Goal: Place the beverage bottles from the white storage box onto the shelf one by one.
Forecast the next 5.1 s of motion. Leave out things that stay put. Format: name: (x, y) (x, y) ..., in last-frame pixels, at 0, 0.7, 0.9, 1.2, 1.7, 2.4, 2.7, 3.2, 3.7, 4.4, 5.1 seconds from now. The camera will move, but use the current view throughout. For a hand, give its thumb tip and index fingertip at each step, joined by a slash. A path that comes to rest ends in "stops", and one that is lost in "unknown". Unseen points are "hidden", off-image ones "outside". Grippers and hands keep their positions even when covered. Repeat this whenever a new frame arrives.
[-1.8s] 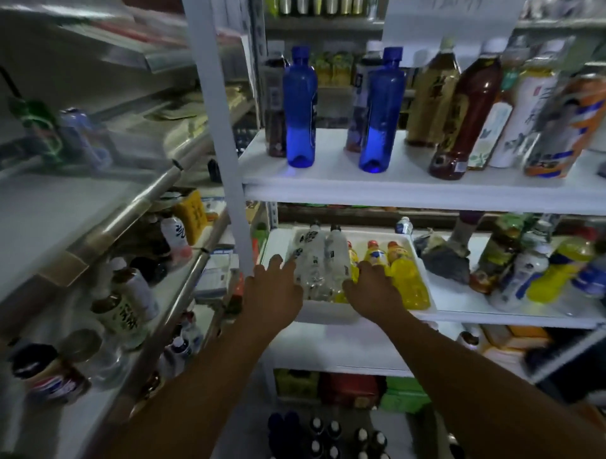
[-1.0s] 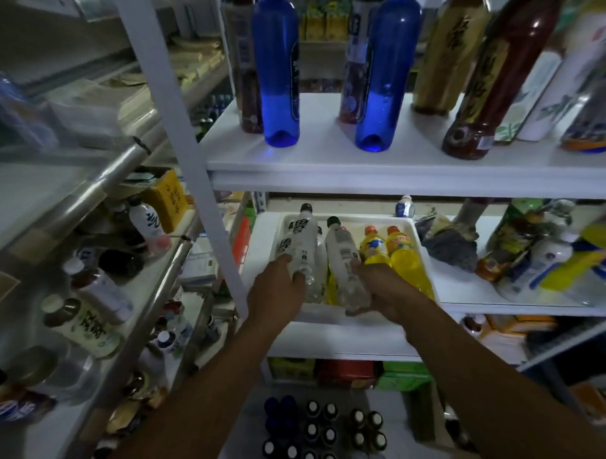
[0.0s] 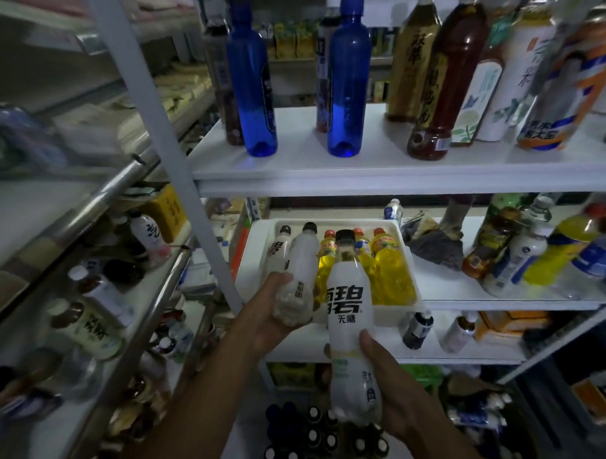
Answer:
white-label Sprite bottle: (351, 326) (355, 413) outside outside hidden hidden hidden hidden hidden hidden hidden
white-label Sprite bottle: (299, 274) (242, 400) outside hidden hidden hidden hidden hidden hidden hidden hidden
left hand: (298, 277)/(313, 285) outside/(282, 407) outside unknown
right hand: (351, 335)/(325, 336) (347, 418)/(308, 414) outside outside unknown

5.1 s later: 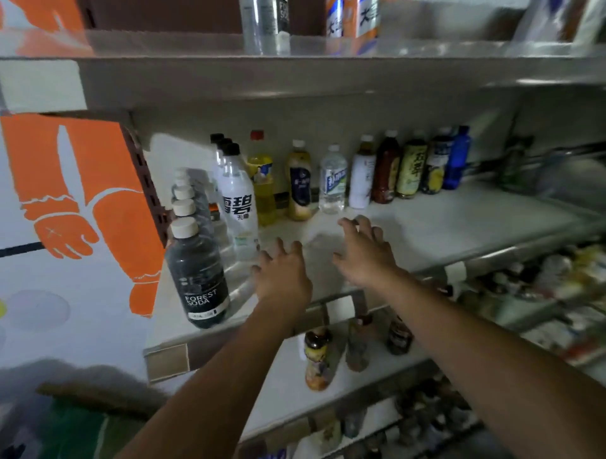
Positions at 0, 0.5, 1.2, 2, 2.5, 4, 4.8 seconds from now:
left hand: (293, 274)/(295, 246) (531, 350)/(525, 301) outside outside outside outside outside
right hand: (331, 253)/(339, 220) (557, 372)/(592, 320) outside outside outside outside outside

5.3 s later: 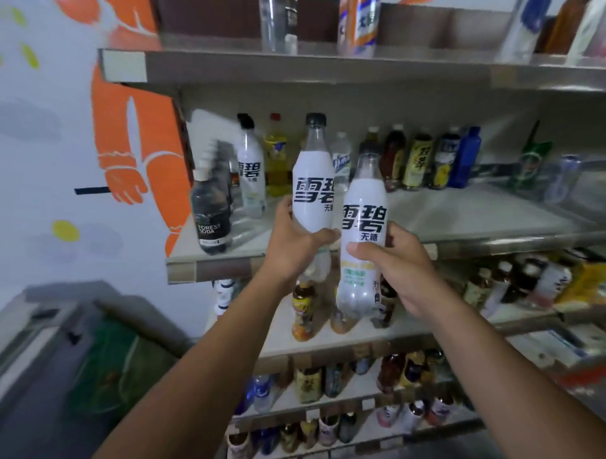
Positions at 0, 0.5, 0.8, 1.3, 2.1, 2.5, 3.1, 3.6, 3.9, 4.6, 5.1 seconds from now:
white-label Sprite bottle: (363, 232) (301, 182) (293, 178) (276, 183) (253, 194) (252, 185) (253, 186) (248, 187) stops
white-label Sprite bottle: (313, 194) (252, 177) (246, 173) (248, 171) (237, 150) stops
left hand: (338, 231)/(307, 200) (271, 201)/(248, 177) (260, 199)/(236, 178) (253, 189)/(238, 175) (237, 196)/(248, 188) (245, 171)/(248, 178) (228, 191)/(245, 185) (231, 194)/(234, 191) (339, 222)/(346, 215) outside outside
right hand: (348, 248)/(351, 228) (287, 198)/(294, 182) (281, 192)/(286, 178) (263, 198)/(270, 180) (270, 186)/(249, 190) (253, 187)/(246, 186) (264, 186)/(244, 189) (278, 185)/(278, 189) (362, 245)/(365, 222) outside outside

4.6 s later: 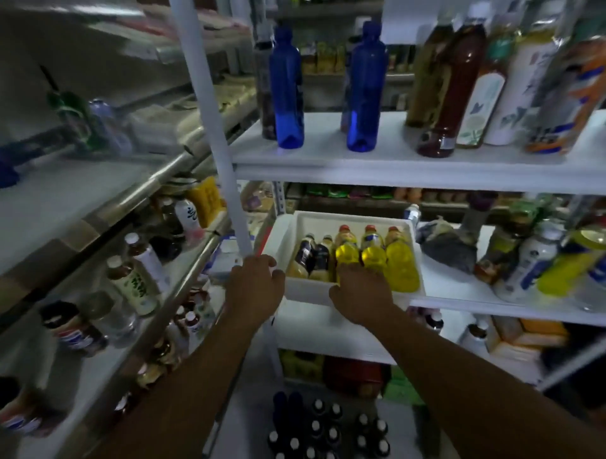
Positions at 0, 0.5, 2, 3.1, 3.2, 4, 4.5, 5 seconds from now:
yellow soda bottle with red cap: (347, 252) (347, 252) (287, 249) outside outside hidden hidden outside
yellow soda bottle with red cap: (373, 252) (373, 252) (351, 240) (130, 265) (41, 269) outside outside outside
left hand: (276, 267)/(275, 264) (331, 256)/(328, 259) (298, 257)/(302, 255) (54, 322)/(9, 309) outside outside outside outside
right hand: (333, 284)/(338, 270) (376, 272)/(377, 267) (339, 250)/(359, 238) (103, 302)/(116, 269) outside/(27, 275) outside outside outside

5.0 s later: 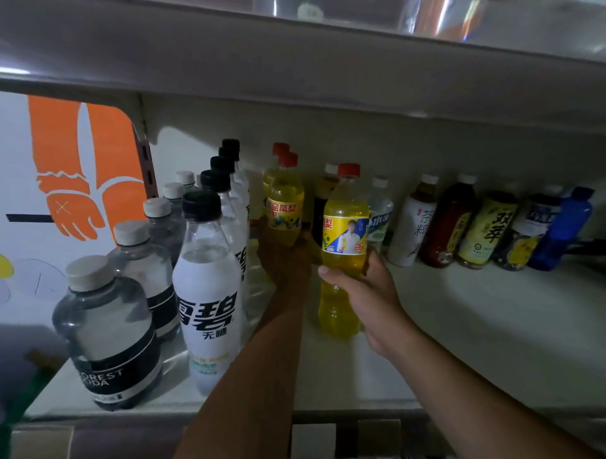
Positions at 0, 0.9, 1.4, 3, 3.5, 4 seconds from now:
yellow soda bottle with red cap: (284, 210) (271, 203) stops
yellow soda bottle with red cap: (344, 252) (296, 237) (285, 234) (291, 240) (284, 241) (278, 242)
left hand: (307, 233)/(274, 220) (299, 286)/(287, 271) (320, 333)/(337, 321) (298, 285)/(294, 270) unknown
right hand: (318, 270)/(335, 244) (279, 273)/(282, 242) (264, 265)/(283, 231) unknown

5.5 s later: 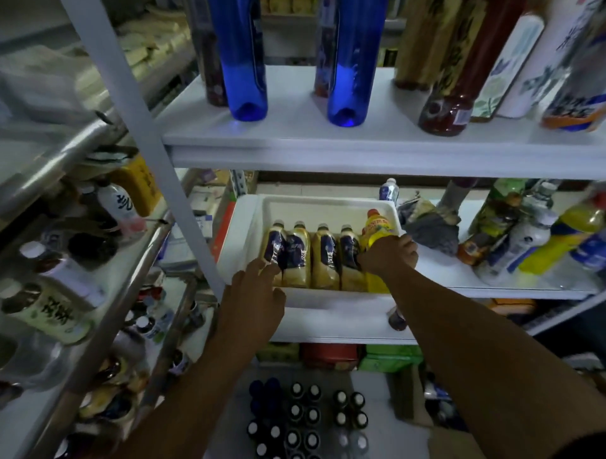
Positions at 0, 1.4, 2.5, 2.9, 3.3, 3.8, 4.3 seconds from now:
yellow soda bottle with red cap: (378, 250) (441, 291) (405, 359) outside hidden hidden hidden
yellow soda bottle with red cap: hidden (381, 251) (268, 348) hidden hidden hidden hidden
left hand: (277, 286)/(278, 267) (401, 235)/(373, 219) (298, 340)/(273, 307) unknown
right hand: (357, 252)/(400, 238) (447, 297)/(443, 282) (403, 380)/(350, 357) outside unknown

